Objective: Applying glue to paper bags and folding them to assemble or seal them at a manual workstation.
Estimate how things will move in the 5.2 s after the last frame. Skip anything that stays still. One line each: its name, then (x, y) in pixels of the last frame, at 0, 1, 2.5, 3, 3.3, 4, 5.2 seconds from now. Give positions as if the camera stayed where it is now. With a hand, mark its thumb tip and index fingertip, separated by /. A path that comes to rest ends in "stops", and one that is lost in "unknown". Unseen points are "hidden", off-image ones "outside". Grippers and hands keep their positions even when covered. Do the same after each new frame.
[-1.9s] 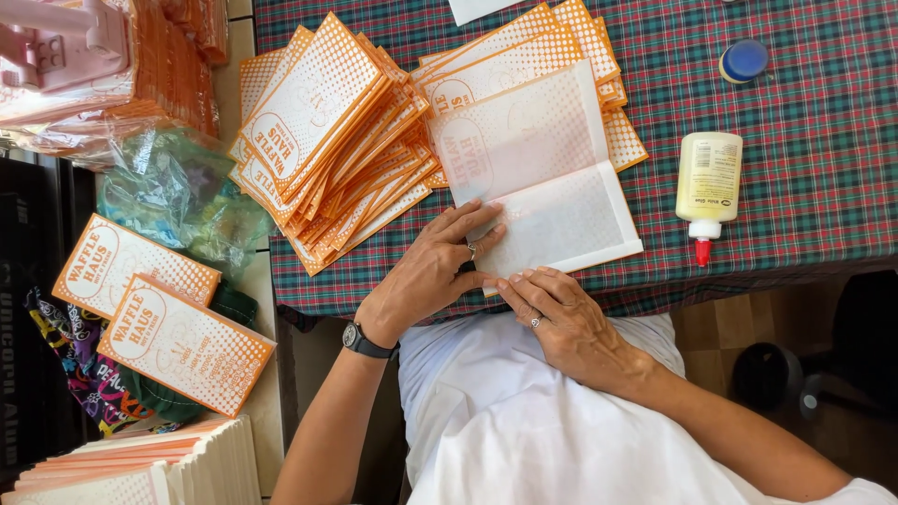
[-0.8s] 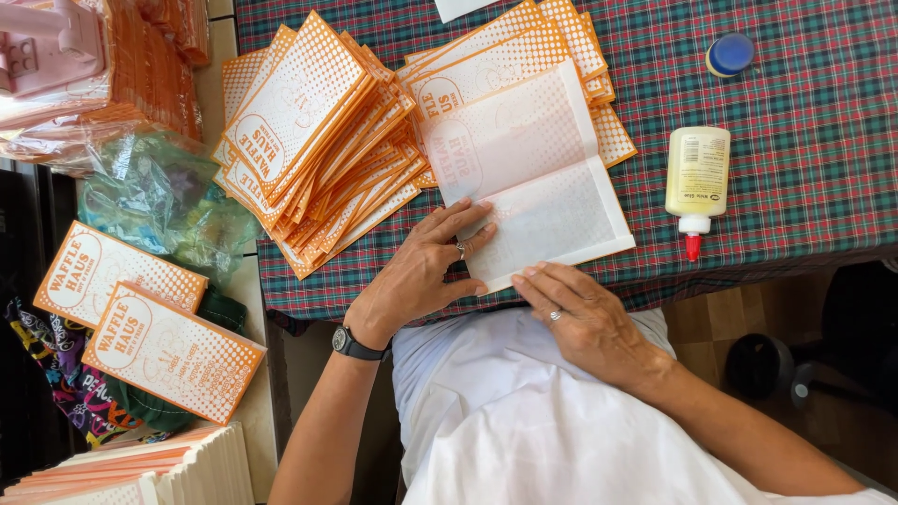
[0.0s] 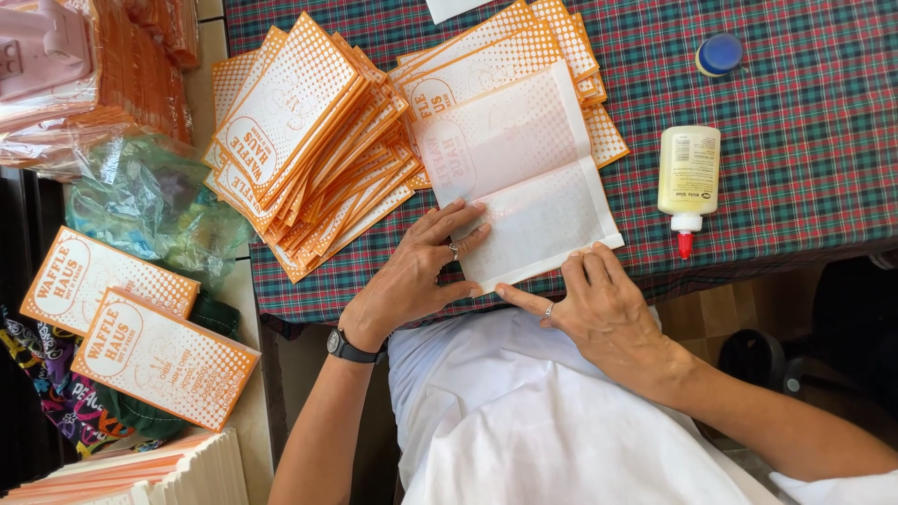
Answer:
glue bottle with red nozzle: (689, 177) (689, 177) (690, 178) (689, 157) (638, 163) (647, 211) (487, 263)
orange and white Waffle Haus paper bag: (519, 177) (520, 179) (510, 190) (493, 179) stops
left hand: (487, 295)/(494, 229) (488, 306)/(494, 230) (571, 230)/(569, 197) (560, 227)/(539, 181) (567, 251)/(538, 178) (566, 284)/(540, 178) (516, 193)/(521, 217)
right hand: (539, 315)/(498, 283) (609, 283)/(612, 246) (684, 196)/(765, 131) (677, 171)/(722, 131) (627, 175)/(660, 151) (636, 222)/(666, 200) (472, 282)/(483, 255)

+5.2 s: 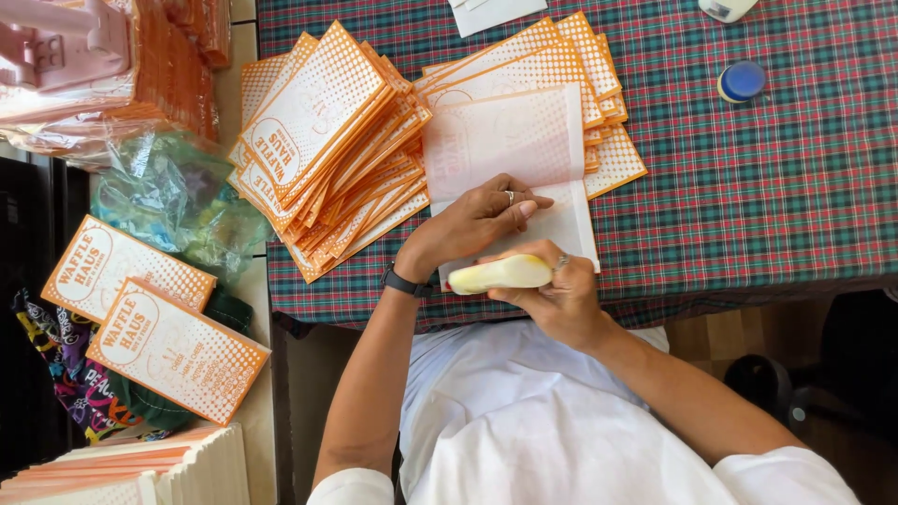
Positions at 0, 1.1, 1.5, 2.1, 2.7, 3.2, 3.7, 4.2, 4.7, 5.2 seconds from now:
glue bottle with red nozzle: (501, 274) (707, 166) stops
orange and white Waffle Haus paper bag: (509, 189) (530, 240) (528, 252) (521, 249) (518, 249) (518, 249) (517, 249) (518, 249) (519, 251) (513, 255)
left hand: (534, 206)/(536, 230) (560, 222)/(551, 168) (526, 299)/(530, 283) (518, 298)/(523, 288) (502, 299)/(509, 289) (500, 297)/(507, 291) (501, 297)/(508, 291) (504, 299)/(507, 290) (482, 310)/(480, 296) (545, 243)/(540, 199)
right hand: (485, 291)/(497, 265) (631, 243)/(624, 233) (605, 281)/(602, 279) (590, 286)/(584, 290) (587, 287)/(581, 290) (586, 287)/(580, 290) (591, 283)/(587, 284) (591, 284)/(588, 287) (577, 288)/(574, 212) (581, 289)/(574, 210)

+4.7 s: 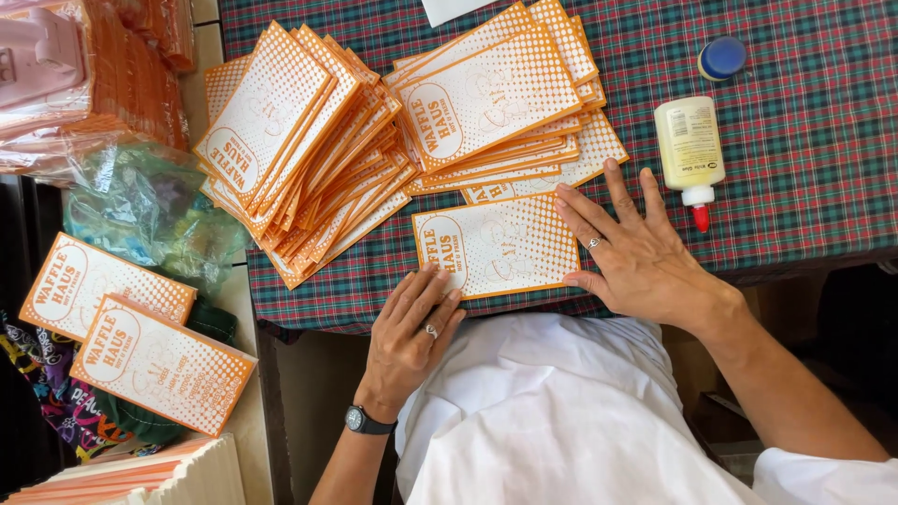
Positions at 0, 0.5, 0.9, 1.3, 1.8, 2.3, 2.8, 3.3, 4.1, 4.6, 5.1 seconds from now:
glue bottle with red nozzle: (690, 149) (690, 149) (690, 149) (690, 149) (690, 149) (690, 149) (690, 149) (690, 149) (686, 166) (667, 158) (688, 245)
orange and white Waffle Haus paper bag: (497, 247) (495, 249) (491, 250) (490, 252) (503, 278) (297, 97) stops
orange and white Waffle Haus paper bag: (490, 97) (490, 97) (490, 97) (481, 97) (533, 153) (530, 236) (530, 234) (537, 235) (525, 209) stops
left hand: (464, 307)/(462, 294) (528, 235)/(521, 190) (441, 239)/(419, 202) (498, 291)/(419, 207) (466, 306)/(495, 289) (348, 153)/(301, 122) (534, 266)/(541, 242) (602, 290)/(620, 276) (596, 283)/(568, 180) (592, 291)/(567, 180) (590, 295)/(570, 178)
right hand: (561, 280)/(554, 202) (566, 280)/(553, 200) (566, 281)/(552, 199) (525, 149)/(507, 94) (572, 186)/(563, 173) (633, 237)/(614, 209) (642, 246)/(628, 219) (616, 226)/(580, 229) (687, 190)/(731, 132) (658, 167)/(688, 152) (683, 259)/(707, 229)

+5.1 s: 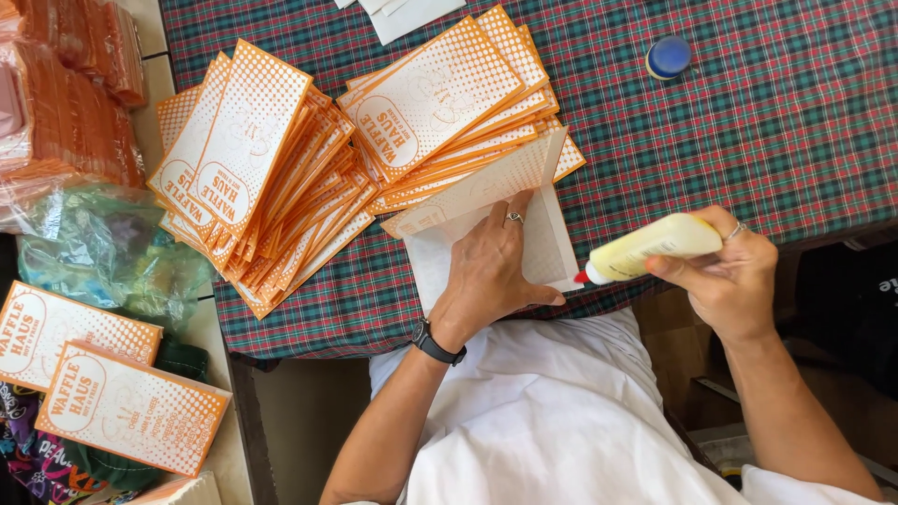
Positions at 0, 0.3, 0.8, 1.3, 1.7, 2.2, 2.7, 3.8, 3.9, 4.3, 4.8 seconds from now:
glue bottle with red nozzle: (652, 248) (673, 251) (576, 279) (540, 279) (652, 193) stops
orange and white Waffle Haus paper bag: (485, 224) (484, 226) (480, 219) (478, 219) (499, 251) (495, 251) (496, 250) (494, 255) (493, 253) (493, 254) (505, 261)
left hand: (561, 305)/(531, 191) (547, 278)/(524, 203) (533, 235)/(523, 197) (523, 218)/(525, 223) (542, 348)/(536, 344) (461, 314)/(471, 299) (457, 311)/(466, 291) (556, 257)/(533, 208) (526, 250)/(518, 200) (432, 258)/(411, 217) (497, 280)/(464, 242)
right hand: (648, 263)/(668, 231) (674, 267)/(706, 238) (555, 295)/(577, 262) (532, 301)/(558, 251) (656, 178)/(673, 145) (574, 284)/(566, 270) (572, 285)/(564, 275) (576, 277)/(540, 206) (567, 280)/(538, 206) (569, 285)/(541, 206) (499, 179)/(486, 126)

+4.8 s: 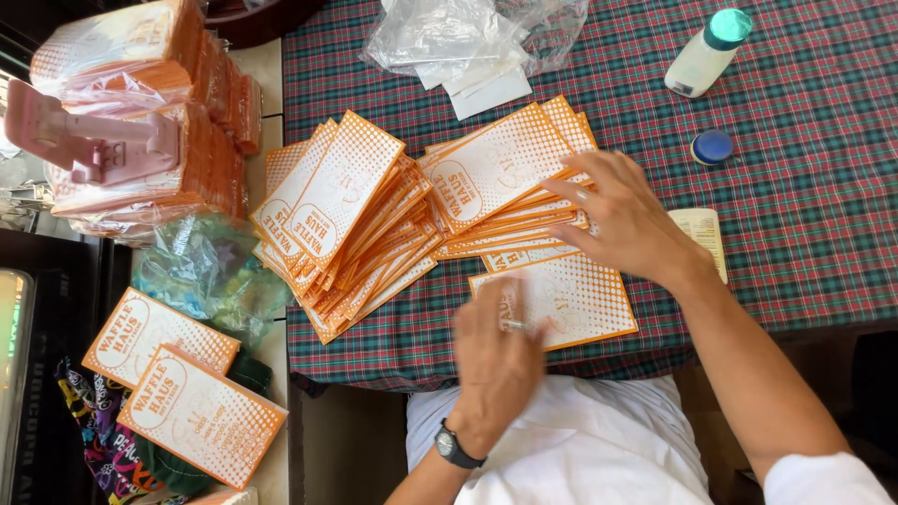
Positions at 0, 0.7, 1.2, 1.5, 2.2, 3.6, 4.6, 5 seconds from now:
glue bottle with red nozzle: (700, 244) (700, 244) (700, 244) (700, 244) (700, 244) (738, 234) (732, 231) (732, 231)
orange and white Waffle Haus paper bag: (554, 302) (476, 290) (346, 201) stops
orange and white Waffle Haus paper bag: (495, 167) (534, 209) (539, 201) (544, 176) (546, 175) (546, 260) (537, 266) (535, 265)
loose stack of orange and white paper bags: (516, 187) (530, 198) (527, 196) (536, 177) (551, 158) stops
left hand: (547, 317)/(519, 281) (416, 320)/(450, 270) (423, 256)/(357, 190) (518, 252)/(495, 174) (523, 213)/(533, 202) (533, 271)/(521, 243) (573, 282)/(567, 285) (597, 287)/(586, 255)
right hand: (552, 230)/(545, 184) (556, 281)/(488, 185) (555, 268)/(490, 165) (560, 227)/(508, 137) (613, 218)/(606, 172) (742, 213)/(771, 195) (620, 301)/(616, 282) (622, 303)/(613, 302)

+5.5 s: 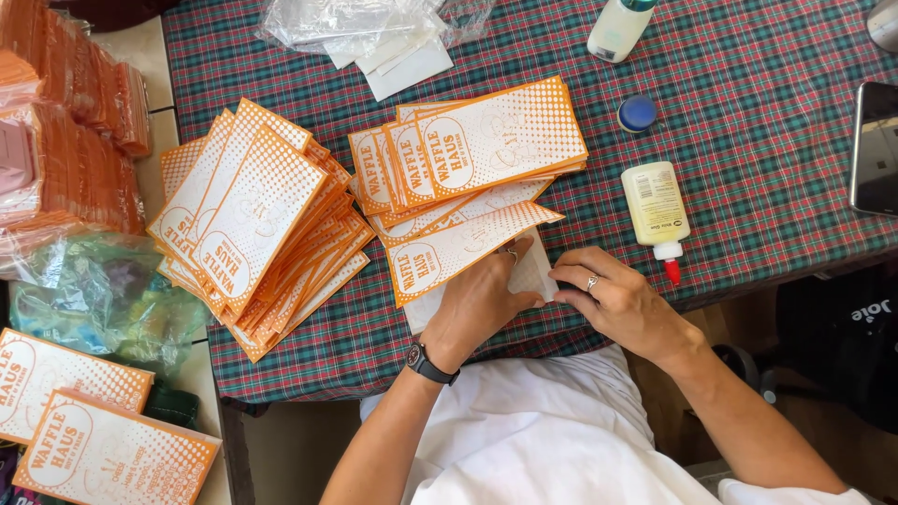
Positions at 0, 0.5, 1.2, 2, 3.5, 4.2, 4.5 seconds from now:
glue bottle with red nozzle: (655, 209) (659, 207) (582, 188) (647, 255) (645, 178) (638, 183) (638, 183)
orange and white Waffle Haus paper bag: (473, 261) (466, 247) (460, 239) (456, 237) (458, 234) (471, 263) (469, 261)
left hand: (544, 296)/(519, 246) (525, 279)/(500, 256) (525, 297)/(501, 213) (528, 294)/(502, 209) (526, 267)/(511, 259) (449, 329)/(451, 317) (443, 323)/(448, 311)
right hand: (555, 292)/(550, 276) (643, 214)/(654, 201) (560, 205)/(590, 181) (631, 274)/(659, 246) (648, 165)/(662, 143) (554, 293)/(547, 285) (552, 292)/(545, 282)

